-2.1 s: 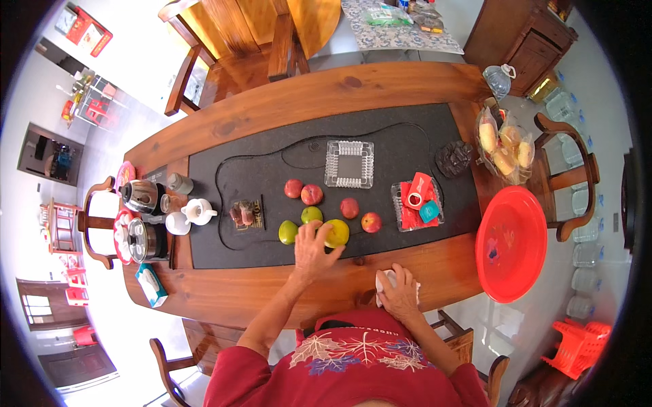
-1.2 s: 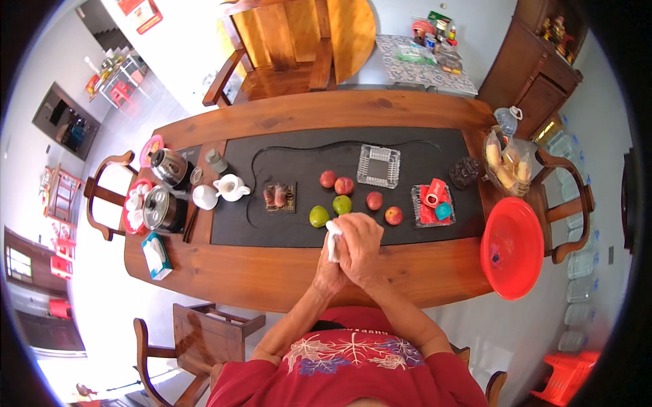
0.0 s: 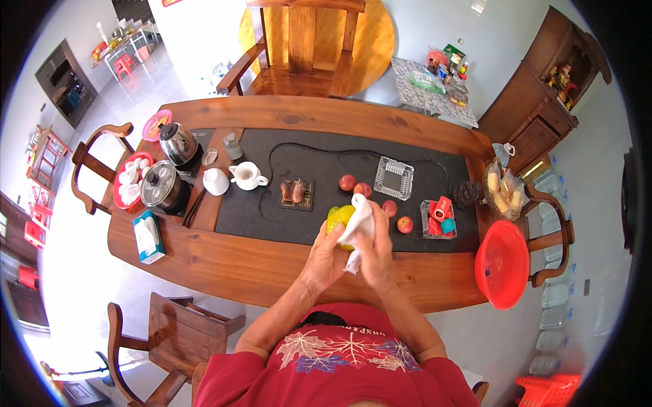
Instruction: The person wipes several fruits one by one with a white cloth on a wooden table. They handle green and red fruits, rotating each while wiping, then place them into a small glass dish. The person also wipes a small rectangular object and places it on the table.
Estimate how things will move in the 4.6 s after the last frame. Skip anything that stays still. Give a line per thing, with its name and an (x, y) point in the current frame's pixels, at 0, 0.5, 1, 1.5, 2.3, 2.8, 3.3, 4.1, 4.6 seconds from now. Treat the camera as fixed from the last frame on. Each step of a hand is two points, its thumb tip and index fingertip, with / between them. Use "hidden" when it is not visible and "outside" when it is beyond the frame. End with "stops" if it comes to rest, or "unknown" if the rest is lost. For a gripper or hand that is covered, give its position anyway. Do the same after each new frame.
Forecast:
large yellow-green citrus fruit: (341, 224) (350, 223) (339, 210) (337, 216) (329, 230) (343, 235) (339, 234) (345, 248) (343, 261)
white cloth: (358, 226) (365, 213) (351, 241) (341, 238) (344, 243) (357, 221) (353, 252) (359, 232) (344, 242)
left hand: (340, 224)/(347, 211) (343, 224)/(354, 209) (326, 210)/(340, 204) (317, 217)/(336, 213) (307, 213)/(335, 212) (329, 222)/(346, 217) (316, 217)/(344, 219) (346, 262)/(340, 222) (349, 276)/(344, 237)
right hand: (357, 229)/(366, 203) (369, 203)/(359, 191) (351, 240)/(354, 223) (354, 251)/(345, 228) (350, 255)/(353, 227) (361, 221)/(357, 203) (351, 251)/(358, 231) (364, 233)/(359, 215) (350, 239)/(344, 227)

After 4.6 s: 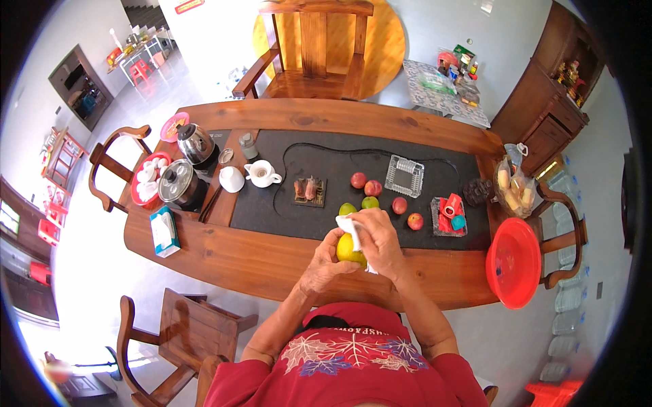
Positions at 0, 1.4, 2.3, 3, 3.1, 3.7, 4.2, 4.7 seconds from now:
large yellow-green citrus fruit: (350, 251) (403, 179) (408, 172) stops
green citrus fruit: (347, 211) (347, 211) (347, 212) (364, 241) (365, 238) (354, 244) (316, 260) hidden
white cloth: (351, 232) (412, 266) (404, 255) (362, 219) (364, 215) (353, 220) (314, 257) (263, 351)
left hand: (357, 267)/(352, 230) (402, 183)/(389, 176) (357, 217)/(343, 201) (361, 228)/(366, 220) (358, 229)/(363, 225) (348, 229)/(357, 227) (301, 248)/(312, 244) (253, 334)/(264, 319)
right hand: (357, 230)/(352, 218) (415, 266)/(412, 255) (410, 258)/(408, 245) (368, 210)/(364, 207) (369, 209)/(359, 206) (354, 213)/(347, 210) (312, 251)/(304, 244) (274, 347)/(260, 345)

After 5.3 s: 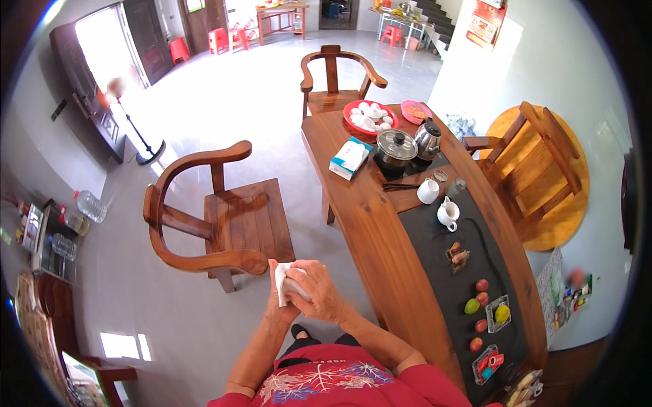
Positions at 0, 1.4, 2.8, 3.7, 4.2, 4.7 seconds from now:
green citrus fruit: hidden (384, 227) (391, 203) (435, 273) (452, 298) (467, 323)
white cloth: (285, 282) (391, 209) (401, 195) (443, 265) (470, 310) (454, 335)
left hand: (267, 261)/(302, 263) (373, 204)/(386, 211) (380, 190)/(396, 195) (434, 265)/(433, 266) (463, 296)/(466, 306) (463, 324)/(464, 319)
right hand: (293, 290)/(291, 270) (395, 209)/(390, 206) (399, 210)/(404, 196) (443, 267)/(443, 260) (457, 316)/(477, 309) (462, 330)/(458, 323)

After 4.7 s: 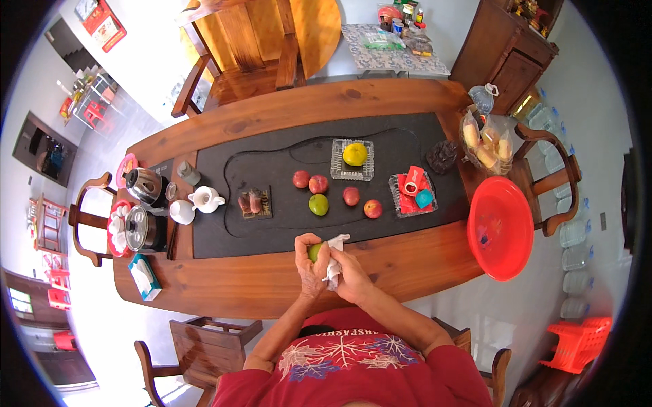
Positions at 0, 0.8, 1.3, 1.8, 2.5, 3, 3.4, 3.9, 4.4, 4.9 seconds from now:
green citrus fruit: (317, 252) (321, 241) (325, 183) (338, 142) stops
green citrus fruit: (319, 205) (319, 205) (319, 205) (319, 205) (319, 205) (317, 206) (326, 214) (319, 233) (308, 235) (297, 238)
white cloth: (334, 258) (339, 238) (371, 254) (366, 260) (366, 259) (367, 256) (368, 215) (314, 206) (296, 231) (311, 249)
left hand: (324, 245)/(318, 240) (312, 232)/(328, 224) (336, 190)/(325, 179) (344, 154)/(332, 138) (339, 160)/(320, 140) (329, 211)/(309, 201) (324, 213)/(323, 202) (304, 224)/(319, 210) (298, 229)/(314, 219) (316, 244)/(310, 210)
right hand: (332, 247)/(322, 248) (336, 249)/(336, 233) (373, 264)/(371, 249) (370, 269)/(367, 254) (370, 268)/(368, 251) (370, 264)/(367, 248) (365, 224)/(365, 214) (317, 209)/(313, 207) (305, 240)/(298, 220) (317, 258)/(308, 236)

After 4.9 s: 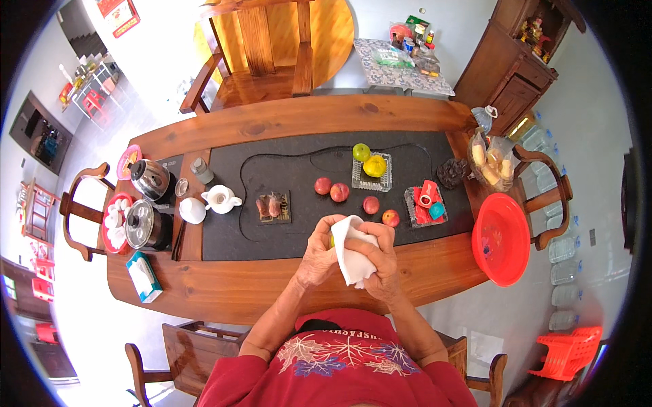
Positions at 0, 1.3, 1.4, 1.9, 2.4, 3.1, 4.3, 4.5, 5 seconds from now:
green citrus fruit: (334, 240) (337, 255) (338, 256) (334, 233) (338, 242) (335, 248) (323, 243) (333, 240) (321, 253)
white cloth: (351, 251) (339, 254) (345, 249) (343, 250) (362, 243) (357, 245) (363, 250) (338, 262) (342, 261)
left hand: (353, 246)/(343, 215) (345, 259)/(336, 220) (349, 263)/(337, 220) (351, 260)/(333, 215) (344, 260)/(336, 218) (337, 265)/(336, 222) (304, 235)/(325, 224) (316, 237)/(334, 233) (308, 234)/(324, 231)
right hand: (357, 260)/(349, 238) (341, 260)/(337, 246) (342, 256)/(340, 243) (347, 254)/(348, 232) (354, 246)/(355, 231) (347, 250)/(350, 235) (358, 258)/(363, 244) (342, 267)/(341, 250) (340, 266)/(339, 253)

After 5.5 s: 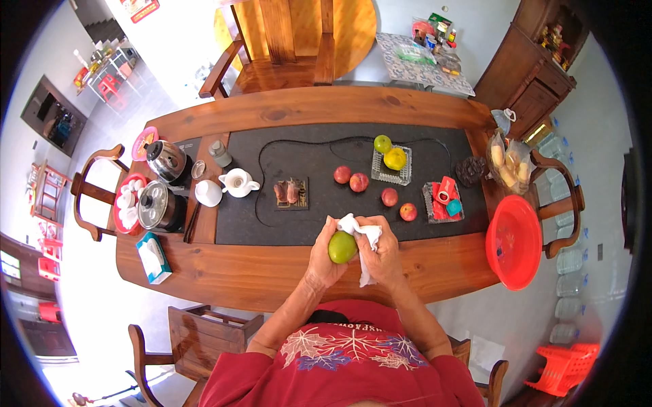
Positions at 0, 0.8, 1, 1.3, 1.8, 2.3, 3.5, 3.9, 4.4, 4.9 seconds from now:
green citrus fruit: (342, 247) (345, 253) (343, 258) (334, 247) (346, 229) (346, 236) (351, 233) (352, 224) (368, 244) (374, 196)
white cloth: (363, 236) (367, 243) (357, 248) (348, 245) (352, 253) (371, 241) (360, 262) (362, 240) (370, 267) (395, 256)
left hand: (326, 218)/(348, 219) (328, 235)/(346, 207) (323, 229)/(346, 211) (317, 224)/(348, 219) (324, 222)/(359, 226) (327, 220)/(357, 223) (335, 223)/(360, 227) (337, 221)/(361, 223) (364, 241)/(369, 232) (379, 203)/(370, 191)
right hand: (357, 238)/(354, 223) (357, 247)/(356, 228) (352, 254)/(348, 236) (352, 255)/(350, 232) (351, 264)/(346, 251) (367, 249)/(371, 233) (361, 268)/(355, 256) (362, 252)/(359, 236) (371, 272)/(366, 261) (396, 265)/(393, 253)

